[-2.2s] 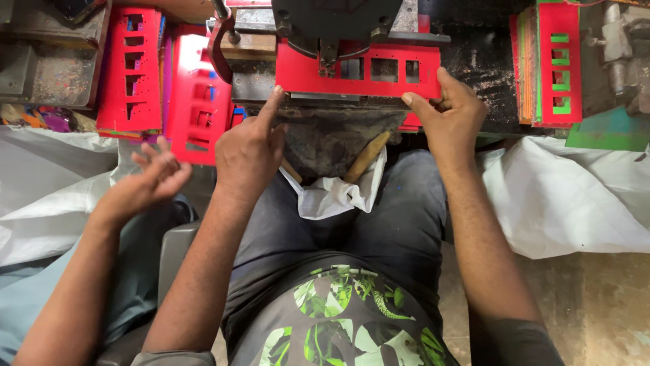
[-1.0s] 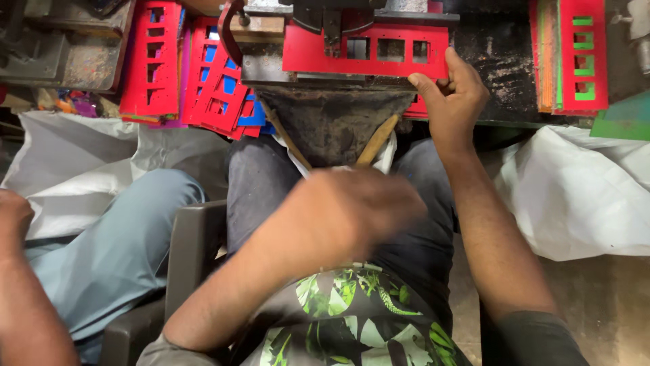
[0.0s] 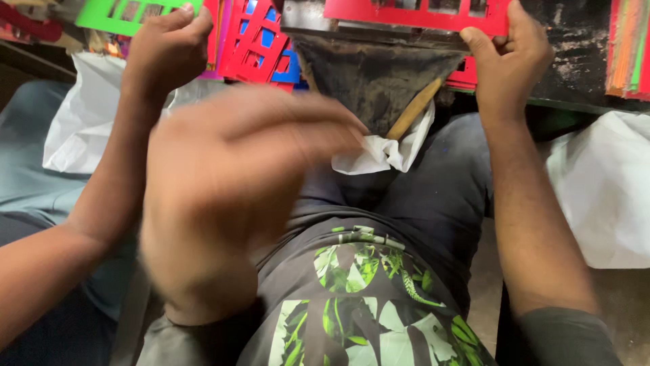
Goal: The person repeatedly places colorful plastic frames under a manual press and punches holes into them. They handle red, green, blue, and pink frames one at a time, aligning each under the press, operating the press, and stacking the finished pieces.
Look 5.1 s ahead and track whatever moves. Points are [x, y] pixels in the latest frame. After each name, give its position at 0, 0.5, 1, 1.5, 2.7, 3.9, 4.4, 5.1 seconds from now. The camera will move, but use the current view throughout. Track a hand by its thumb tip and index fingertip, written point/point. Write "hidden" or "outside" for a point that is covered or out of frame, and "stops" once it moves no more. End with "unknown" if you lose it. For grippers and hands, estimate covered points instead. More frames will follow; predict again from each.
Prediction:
red plastic frame with square cutouts: [416, 10] outside outside outside outside [501, 19] outside outside
left hand: [197, 27]/[197, 28] [198, 20]/[198, 4] [202, 28]/[179, 21] [142, 2]/[183, 21] outside [318, 40]/[314, 44] [358, 131]/[356, 128] [359, 128]/[358, 126]
right hand: [468, 33]/[491, 19] [465, 32]/[506, 3] [463, 28]/outside [464, 20]/[472, 1] [461, 23]/[474, 0] [560, 91]/[574, 68] [644, 49]/outside [479, 62]/[498, 71]

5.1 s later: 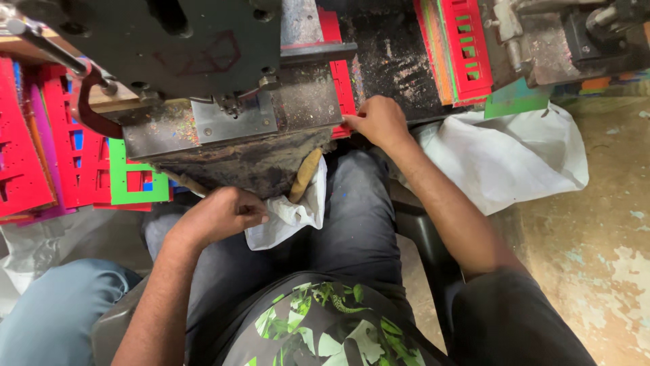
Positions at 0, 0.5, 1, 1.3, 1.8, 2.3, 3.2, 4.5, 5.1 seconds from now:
red plastic frame with square cutouts: [341, 83] [448, 74] [345, 158] [342, 134] [332, 86] [332, 86] [327, 87] [269, 94] [270, 95]
left hand: [263, 221]/[261, 215] [285, 203]/[284, 185] [274, 181]/[283, 185] [259, 169]/[274, 167] [268, 183]/[251, 132] [264, 179]/[248, 130] [258, 181]/[239, 129] [183, 163]/[172, 141] [184, 164]/[175, 141]
right hand: [345, 114]/[363, 116] [521, 91]/[518, 90] [419, 154]/[423, 124] [407, 153]/[410, 130] [392, 105]/[400, 78] [384, 109]/[397, 81] [378, 110]/[390, 86] [321, 120]/[334, 100] [321, 119]/[333, 100]

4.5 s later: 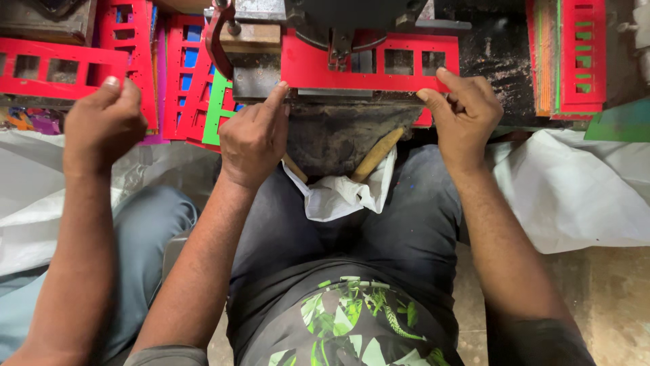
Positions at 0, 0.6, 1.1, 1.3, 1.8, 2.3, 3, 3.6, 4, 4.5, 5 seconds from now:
left hand: [283, 107]/[282, 80] [283, 108]/[284, 81] [282, 106]/[284, 80] [282, 107]/[285, 81] [283, 108]/[284, 81] [283, 109]/[284, 83] [280, 110]/[282, 85] [263, 100]/[256, 62] [41, 85]/[106, 92] [24, 83]/[101, 92] [66, 79]/[109, 73]
right hand: [418, 94]/[438, 74] [418, 94]/[437, 75] [418, 92]/[437, 75] [419, 93]/[438, 74] [419, 93]/[437, 75] [418, 94]/[440, 74] [420, 95]/[435, 77] [422, 92]/[432, 77] [426, 94]/[430, 76] [424, 95]/[429, 75] [428, 109]/[428, 86]

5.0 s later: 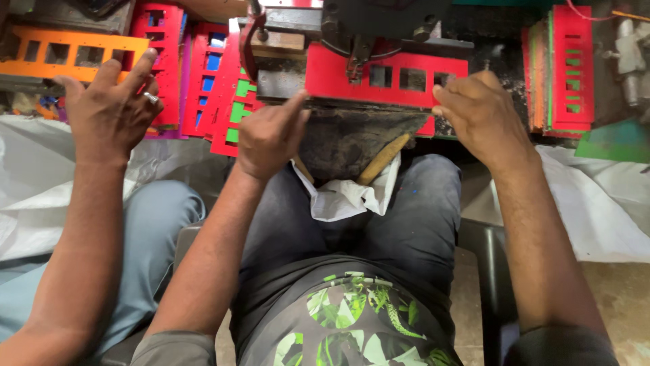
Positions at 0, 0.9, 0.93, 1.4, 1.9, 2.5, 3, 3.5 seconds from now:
red plastic frame with square cutouts: [386, 77] [579, 57] [579, 56] [580, 71] stops
red plastic frame with square cutouts: hidden [444, 95] [444, 95] [445, 89] [469, 76] [518, 178] [504, 106] [480, 93]
left hand: [115, 67]/[149, 65] [289, 102]/[287, 97] [289, 102]/[287, 96] [294, 102]/[292, 91] [310, 116]/[302, 119] [430, 154]/[430, 154] [388, 111]/[386, 113] [381, 142]/[375, 91]
right hand: [435, 115]/[436, 94] [555, 91]/[570, 95] [555, 90]/[570, 94] [429, 118]/[440, 117] [481, 102]/[491, 106] [555, 174]/[559, 153] [511, 129]/[520, 109] [498, 107]/[527, 79]

